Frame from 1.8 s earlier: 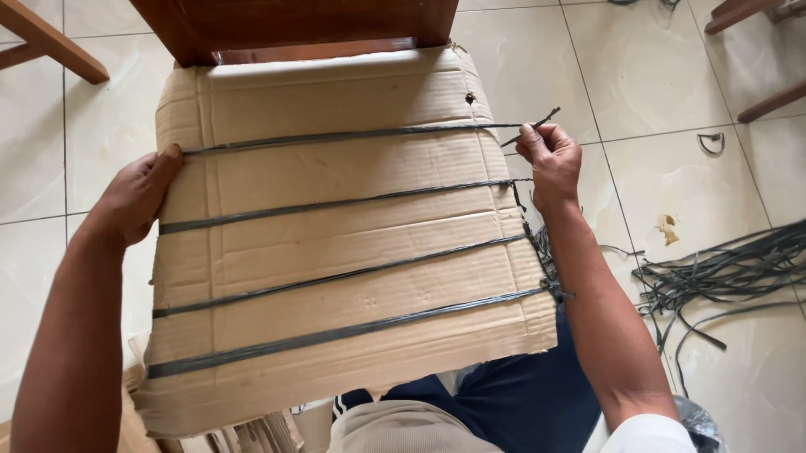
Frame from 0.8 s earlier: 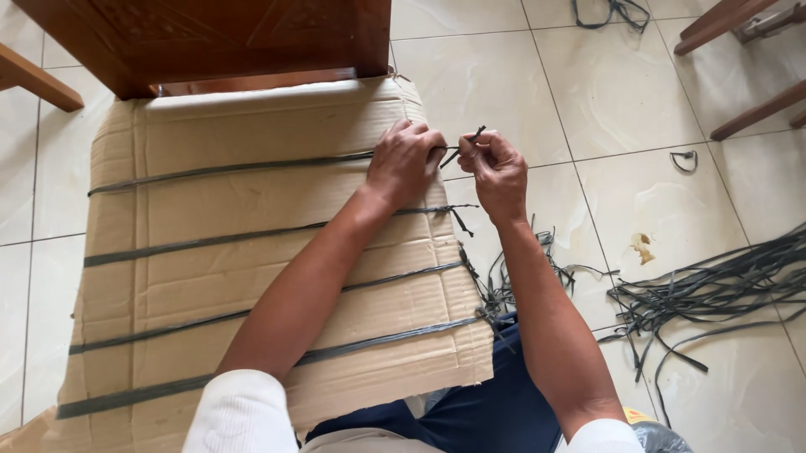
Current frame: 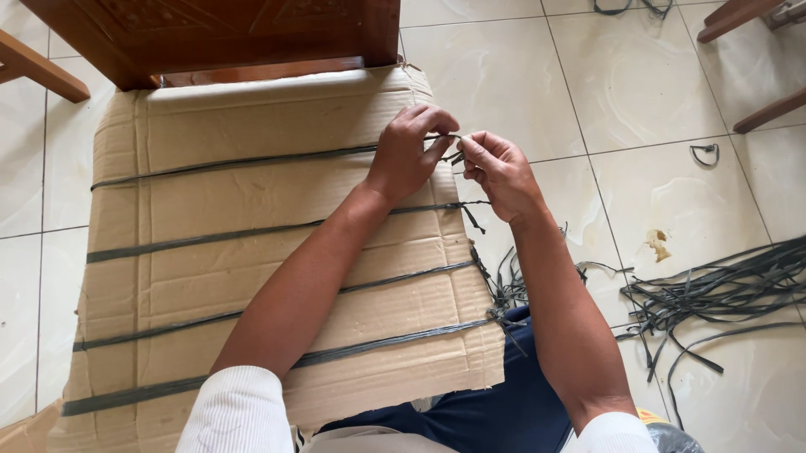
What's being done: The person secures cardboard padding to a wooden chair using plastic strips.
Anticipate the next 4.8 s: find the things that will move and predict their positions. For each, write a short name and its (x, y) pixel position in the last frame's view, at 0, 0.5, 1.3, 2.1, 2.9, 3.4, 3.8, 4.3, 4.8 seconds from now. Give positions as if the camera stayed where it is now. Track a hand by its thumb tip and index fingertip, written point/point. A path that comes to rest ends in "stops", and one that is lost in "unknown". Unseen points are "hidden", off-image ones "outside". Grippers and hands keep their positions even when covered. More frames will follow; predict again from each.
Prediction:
left hand: (449, 140)/(452, 127) (464, 159)/(466, 149) (453, 139)/(446, 133) (456, 159)/(456, 142) (456, 158)/(443, 152) (459, 158)/(448, 153) (454, 156)/(447, 150) (454, 156)/(454, 128) (458, 156)/(461, 126)
right hand: (468, 142)/(461, 146) (473, 142)/(465, 148) (457, 142)/(457, 162) (439, 165)/(437, 167) (456, 147)/(458, 162) (463, 150)/(469, 151) (460, 161)/(453, 173) (457, 166)/(459, 163) (458, 169)/(460, 164)

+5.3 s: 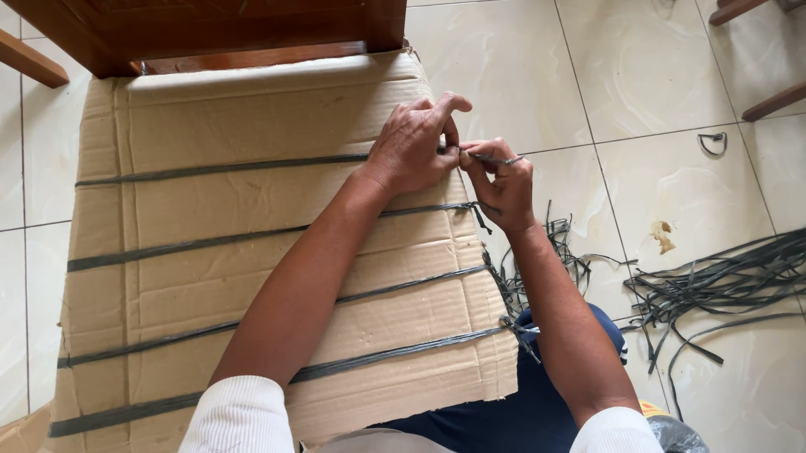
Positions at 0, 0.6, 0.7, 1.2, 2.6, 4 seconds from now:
left hand: (455, 151)/(467, 107) (454, 147)/(463, 107) (452, 146)/(461, 107) (453, 143)/(457, 123) (449, 159)/(445, 152) (454, 154)/(443, 149)
right hand: (464, 155)/(466, 151) (464, 152)/(460, 142) (461, 156)/(458, 145) (464, 148)/(456, 153) (463, 172)/(463, 172) (461, 176)/(457, 166)

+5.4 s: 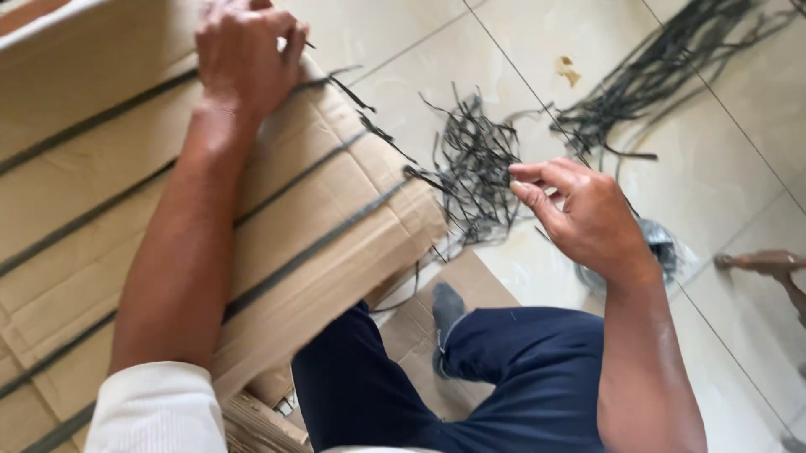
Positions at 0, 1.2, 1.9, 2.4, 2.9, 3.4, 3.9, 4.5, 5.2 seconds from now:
black plastic strip: (107, 116) hidden hidden hidden (196, 62) hidden hidden hidden hidden
black plastic strip: hidden hidden (561, 171) (567, 153) (563, 177) (398, 283) (306, 292) (343, 236) (295, 278)
left hand: (297, 27)/(287, 38) (498, 269)/(495, 265) (487, 253)/(484, 244) (504, 241)/(516, 219) (475, 257)/(471, 251) (374, 286)/(378, 273) (179, 337)/(188, 328) (40, 317)/(57, 303) outside
right hand: (517, 183)/(515, 166) (525, 225)/(530, 223) (538, 198)/(542, 191) (510, 234)/(501, 229) (489, 253)/(480, 243) (416, 286)/(405, 276) (328, 278)/(326, 274) (159, 271)/(171, 277) (167, 307)/(185, 299)

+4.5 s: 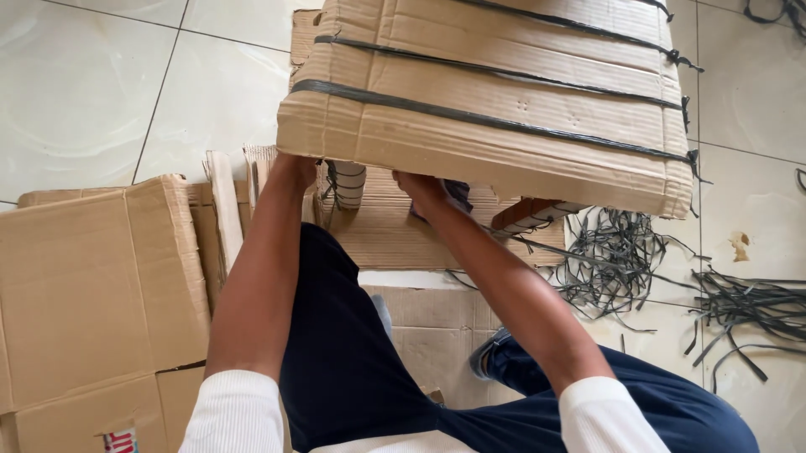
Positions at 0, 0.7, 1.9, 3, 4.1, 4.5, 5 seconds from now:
black plastic strip: (535, 244) (505, 240) (491, 201) (443, 189) (499, 201) (403, 199) (403, 197)
left hand: (312, 112)/(317, 113) (264, 86)/(291, 80) (281, 108)/(281, 105) (510, 242)/(509, 224) (473, 201)/(463, 201) (515, 227)/(535, 192) (528, 231)/(548, 202)
right hand: (392, 152)/(391, 163) (392, 180)/(397, 185) (531, 242)/(537, 244) (518, 244)/(510, 236) (561, 224)/(554, 223) (535, 225)/(536, 222) (536, 216)/(536, 213)

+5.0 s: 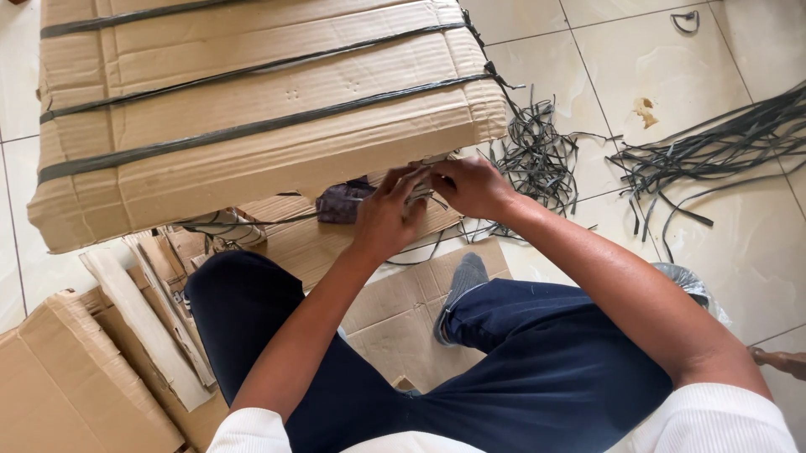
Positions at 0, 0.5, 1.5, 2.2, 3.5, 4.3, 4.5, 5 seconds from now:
black plastic strip: (283, 220) (287, 232) (239, 229) (550, 78) outside outside outside outside
left hand: (421, 201)/(424, 165) (392, 169)/(381, 159) (358, 170)/(351, 165) (229, 228)/(237, 223) outside outside outside outside
right hand: (431, 180)/(432, 176) (450, 158)/(449, 162) (453, 136)/(452, 118) (545, 83)/(567, 62) outside outside outside outside

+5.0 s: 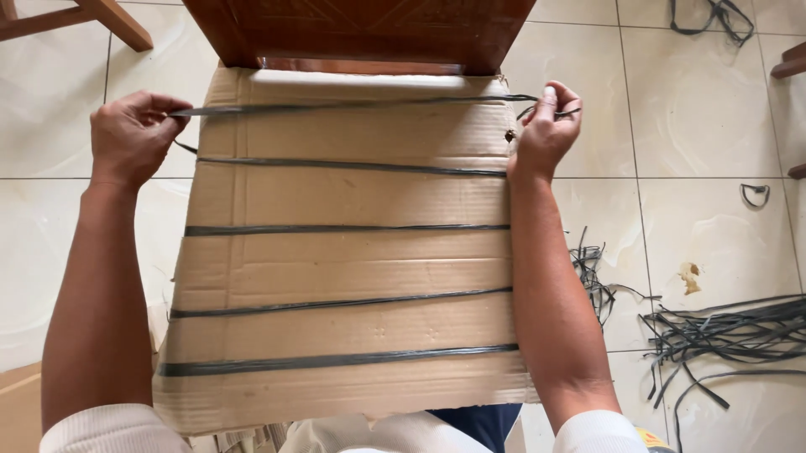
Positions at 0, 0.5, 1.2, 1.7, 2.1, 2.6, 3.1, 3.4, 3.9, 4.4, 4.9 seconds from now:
black plastic strip: (353, 103) (368, 97) (371, 94) (373, 93) (373, 104) (347, 120) (343, 125) (341, 126) (342, 127) (344, 118) (348, 117)
left hand: (189, 112)/(189, 107) (204, 91)/(202, 85) (198, 99)/(202, 85) (188, 107)/(188, 130) (349, 89)/(354, 74) (505, 104)/(502, 106) (508, 116)/(498, 118) (502, 100)/(489, 111) (496, 99)/(488, 79) (492, 109)/(503, 63) (493, 121)/(504, 91)
right hand: (552, 87)/(549, 84) (587, 95)/(586, 90) (601, 95)/(601, 95) (595, 97)/(594, 98) (597, 89)/(597, 93) (576, 72)/(567, 75) (559, 75)/(546, 53) (511, 106)/(510, 89) (501, 105)/(505, 100) (502, 103)/(503, 111) (512, 99)/(502, 120)

